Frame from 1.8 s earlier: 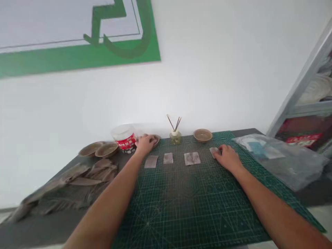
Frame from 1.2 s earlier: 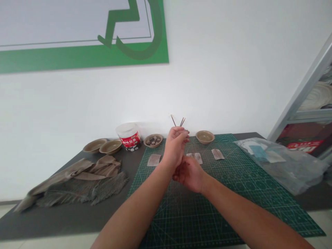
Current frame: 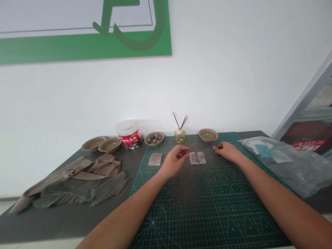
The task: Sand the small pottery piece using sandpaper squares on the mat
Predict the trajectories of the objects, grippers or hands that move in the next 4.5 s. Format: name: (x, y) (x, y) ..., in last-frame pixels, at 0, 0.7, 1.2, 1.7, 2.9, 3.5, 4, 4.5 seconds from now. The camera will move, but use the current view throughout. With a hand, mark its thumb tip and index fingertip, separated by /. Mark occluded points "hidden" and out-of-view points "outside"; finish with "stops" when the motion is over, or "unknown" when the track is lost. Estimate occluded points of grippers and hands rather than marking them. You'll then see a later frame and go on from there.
small dark pottery piece: (188, 150) (187, 153) (186, 153) (185, 158) (184, 153) (183, 154) (185, 156) (184, 159)
blue-backed printed sandpaper square: (215, 149) (199, 146) (193, 150) (194, 159) (192, 157) (192, 152) (192, 153) (189, 154)
left hand: (189, 155)/(190, 151) (188, 155)/(186, 152) (188, 156)/(188, 152) (186, 162)/(185, 160) (185, 156)/(180, 157) (183, 155)/(180, 152) (185, 160)/(184, 154) (186, 162)/(183, 158)
right hand: (214, 151)/(218, 151) (195, 147)/(198, 148) (190, 153)/(191, 153) (191, 161)/(186, 158) (192, 158)/(186, 151) (193, 154)/(192, 151) (192, 155)/(192, 153) (191, 157)/(190, 155)

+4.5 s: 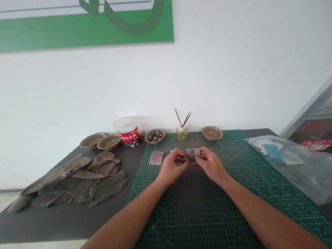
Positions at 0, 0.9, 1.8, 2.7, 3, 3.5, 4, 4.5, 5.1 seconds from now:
blue-backed printed sandpaper square: (193, 155) (196, 158) (191, 159) (192, 159) (197, 155) (202, 160) (195, 160) stops
left hand: (189, 162)/(186, 158) (192, 164)/(190, 162) (188, 161)/(184, 160) (188, 157)/(183, 157) (186, 157)/(181, 156) (193, 165)/(187, 162) (194, 168)/(190, 164) (192, 167)/(191, 160) (193, 168)/(192, 164)
right hand: (195, 157)/(194, 155) (194, 163)/(190, 159) (195, 164)/(186, 155) (194, 164)/(187, 153) (195, 157)/(193, 156) (198, 159)/(199, 159) (193, 164)/(192, 164) stops

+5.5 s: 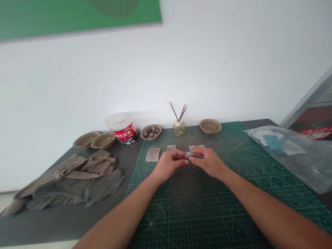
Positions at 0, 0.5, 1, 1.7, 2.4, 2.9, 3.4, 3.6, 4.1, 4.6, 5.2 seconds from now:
blue-backed printed sandpaper square: (193, 155) (194, 155) (195, 153) (214, 137) (192, 151) (195, 149) (193, 154) (193, 156) (198, 153) (196, 155) (191, 159)
small blue-backed sandpaper square: (171, 148) (171, 148) (172, 149) (173, 151) (184, 152) (184, 151) (184, 152) (184, 153) (192, 149) (190, 151) (183, 151)
left hand: (189, 163)/(188, 159) (189, 162)/(188, 158) (185, 156)/(182, 155) (175, 155)/(173, 147) (183, 154)/(184, 160) (181, 152)/(183, 159) (183, 154)/(180, 156) (180, 152)/(178, 158) (156, 148)/(152, 146) (156, 154)/(153, 150) (182, 155)/(181, 160)
right hand: (190, 158)/(189, 162) (190, 158)/(188, 160) (192, 154)/(188, 151) (213, 138)/(211, 130) (189, 153)/(188, 156) (190, 153)/(188, 151) (188, 156)/(190, 162) (189, 156)/(190, 162) (196, 148)/(195, 151) (194, 150)/(193, 154) (189, 154)/(187, 156)

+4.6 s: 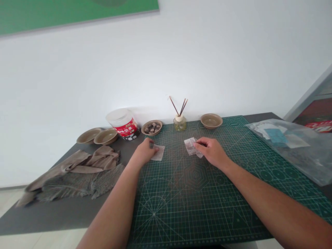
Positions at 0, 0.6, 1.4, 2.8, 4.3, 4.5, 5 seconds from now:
blue-backed printed sandpaper square: (197, 149) (191, 153) (193, 144) (187, 153) (195, 155) (199, 173) (208, 184)
small blue-backed sandpaper square: (190, 145) (184, 145) (172, 143) (184, 141) (177, 142) stops
left hand: (157, 149)/(154, 145) (182, 149)/(181, 154) (171, 140)/(172, 143) (180, 145)/(180, 149) (172, 148)/(176, 147) stops
right hand: (194, 145)/(194, 148) (189, 148)/(187, 151) (195, 151)/(193, 136) (187, 149)/(188, 158) (211, 169)/(201, 162) (214, 181)/(205, 178) (226, 180)/(213, 185)

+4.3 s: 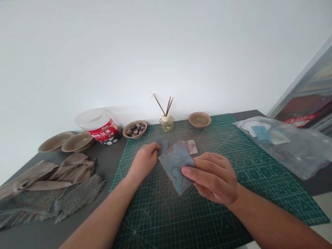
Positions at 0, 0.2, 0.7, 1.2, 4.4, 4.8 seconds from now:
blue-backed printed sandpaper square: (177, 166) (180, 191) (188, 215) (184, 206) (156, 191) (166, 160)
small blue-backed sandpaper square: (162, 146) (163, 148) (163, 146) (165, 147) (170, 156) (170, 156)
left hand: (157, 152)/(162, 151) (156, 151)/(161, 150) (157, 153)/(161, 149) (160, 153)/(162, 150) (134, 187)/(141, 187) (142, 159)/(144, 160)
right hand: (196, 183)/(184, 175) (198, 201)/(188, 197) (211, 204)/(197, 209) (199, 208)/(196, 214) (178, 197)/(178, 187) (185, 166)/(182, 159)

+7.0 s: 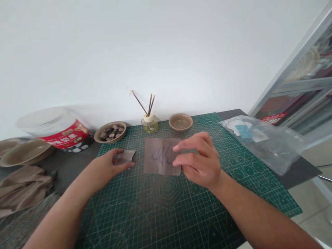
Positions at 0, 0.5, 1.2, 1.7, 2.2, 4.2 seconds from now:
brown stained sandpaper square: (162, 156) (169, 151) (167, 157) stops
gray-backed sandpaper square: (125, 158) (124, 160) (119, 147) (151, 166) (158, 187) (139, 201)
left hand: (132, 161)/(123, 152) (119, 167)/(106, 161) (118, 161)/(114, 163) (135, 175)/(138, 174) unknown
right hand: (181, 154)/(176, 166) (181, 150)/(176, 152) (174, 154)/(166, 152) (159, 164)/(160, 170) (159, 185)/(166, 185) (157, 200)/(174, 236)

